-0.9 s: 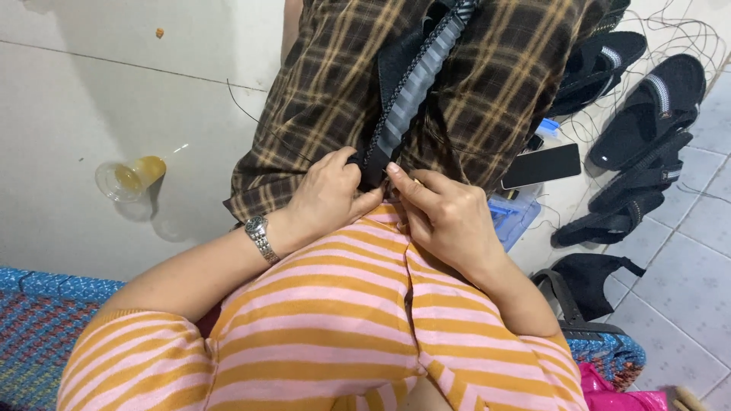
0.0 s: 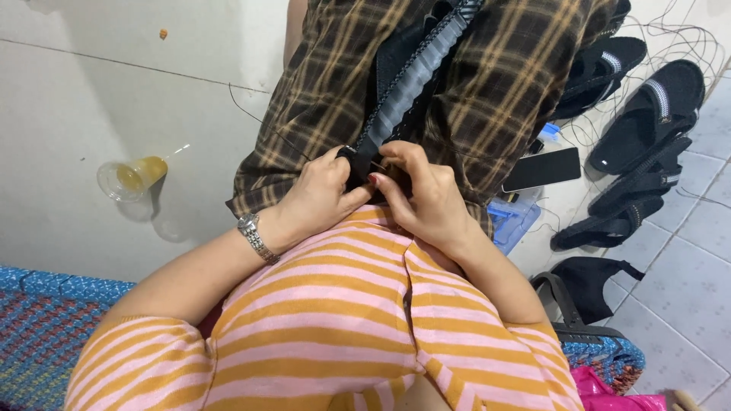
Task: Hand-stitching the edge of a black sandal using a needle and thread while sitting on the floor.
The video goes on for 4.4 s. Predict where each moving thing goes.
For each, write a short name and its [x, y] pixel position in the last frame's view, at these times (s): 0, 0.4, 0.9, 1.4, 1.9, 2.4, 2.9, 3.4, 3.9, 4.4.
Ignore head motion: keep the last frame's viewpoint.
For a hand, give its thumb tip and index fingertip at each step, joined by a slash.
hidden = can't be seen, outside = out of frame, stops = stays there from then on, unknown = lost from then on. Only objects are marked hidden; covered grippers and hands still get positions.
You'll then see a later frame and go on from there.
wooden-handled stitching awl: [391, 172] [396, 173] [399, 177] [421, 191] [442, 204] [449, 205] [481, 208] [451, 209] [711, 297] [475, 218]
black sewing thread: [274, 130] [336, 164] [360, 158] [379, 173] [398, 188] [400, 193] [408, 170] hidden hidden hidden
left hand: [374, 190]/[344, 184] [331, 190]/[332, 174] [355, 191]/[356, 178] [374, 180]/[351, 168] [374, 170]/[362, 150] [377, 175]/[368, 156] [372, 175]/[365, 144] [381, 185]/[371, 149] [380, 170]/[362, 151] [393, 183]/[371, 153]
right hand: [380, 178]/[381, 149] [392, 183]/[394, 153] [392, 186]/[392, 153] [449, 232]/[436, 201] [420, 201]/[416, 197] [412, 219]/[419, 210] [442, 208]/[437, 183] [425, 213]/[430, 181] [690, 277]/[681, 279] [440, 216]/[432, 215]

